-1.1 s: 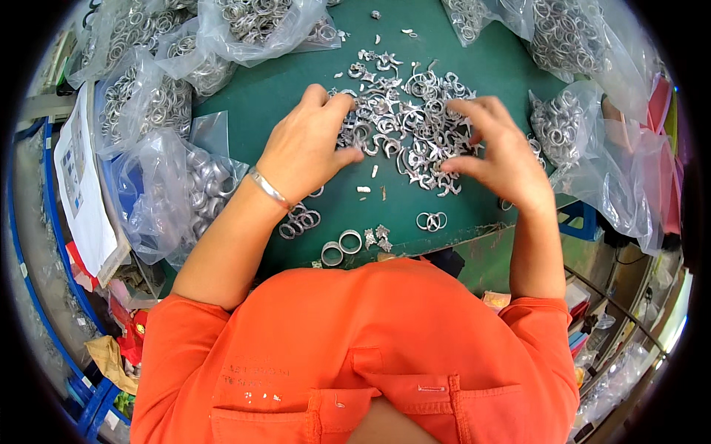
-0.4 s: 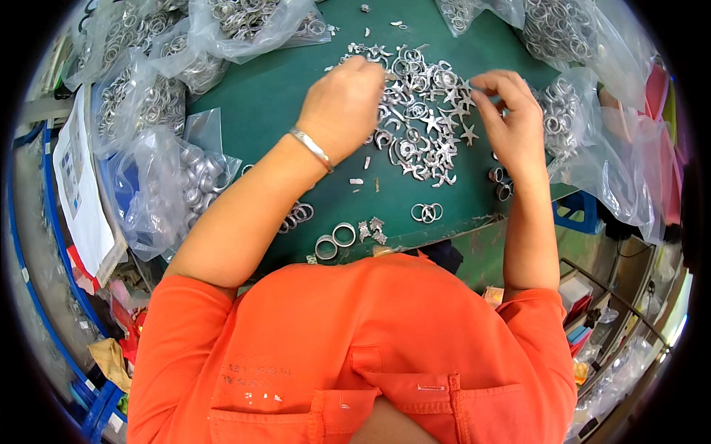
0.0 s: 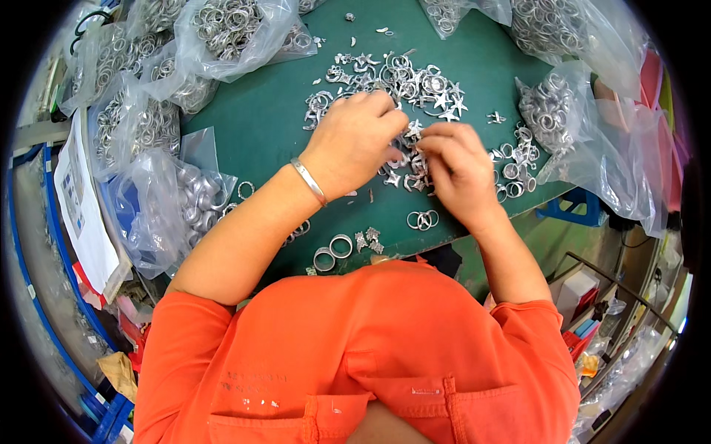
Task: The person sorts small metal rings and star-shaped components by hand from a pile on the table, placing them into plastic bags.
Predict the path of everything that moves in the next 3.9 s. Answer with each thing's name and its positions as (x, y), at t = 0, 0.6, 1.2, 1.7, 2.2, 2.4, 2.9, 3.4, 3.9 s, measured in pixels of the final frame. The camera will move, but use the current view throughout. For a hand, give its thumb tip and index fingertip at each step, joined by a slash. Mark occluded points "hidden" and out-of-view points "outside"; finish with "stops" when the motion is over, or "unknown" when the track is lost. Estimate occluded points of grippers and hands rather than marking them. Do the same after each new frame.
pile of silver rings, stars and moons: (398, 102) (404, 109) (399, 109) (393, 113) (384, 106) (384, 100) (397, 108) (381, 101) (401, 108)
bunch of silver stars: hidden hidden (448, 113) (441, 141) (476, 129) (453, 114) (452, 129) (473, 129) (452, 113)
small silver metal piece: hidden hidden hidden hidden hidden hidden (405, 111) (392, 105) (379, 100)
left hand: (394, 148)/(397, 127) (374, 116)/(377, 103) (380, 135)/(380, 112) (375, 133)/(377, 125) (407, 136)/(410, 121) (413, 138)/(420, 122) (399, 108)/(408, 94) (440, 135)/(430, 123) (382, 97)/(388, 93)
right hand: (435, 145)/(430, 137) (457, 82)/(458, 77) (451, 114)/(449, 106) (439, 147)/(445, 133) (464, 126)/(463, 122) (439, 116)/(450, 107) (461, 118)/(460, 114) (457, 124)/(459, 120) (437, 111)/(450, 107)

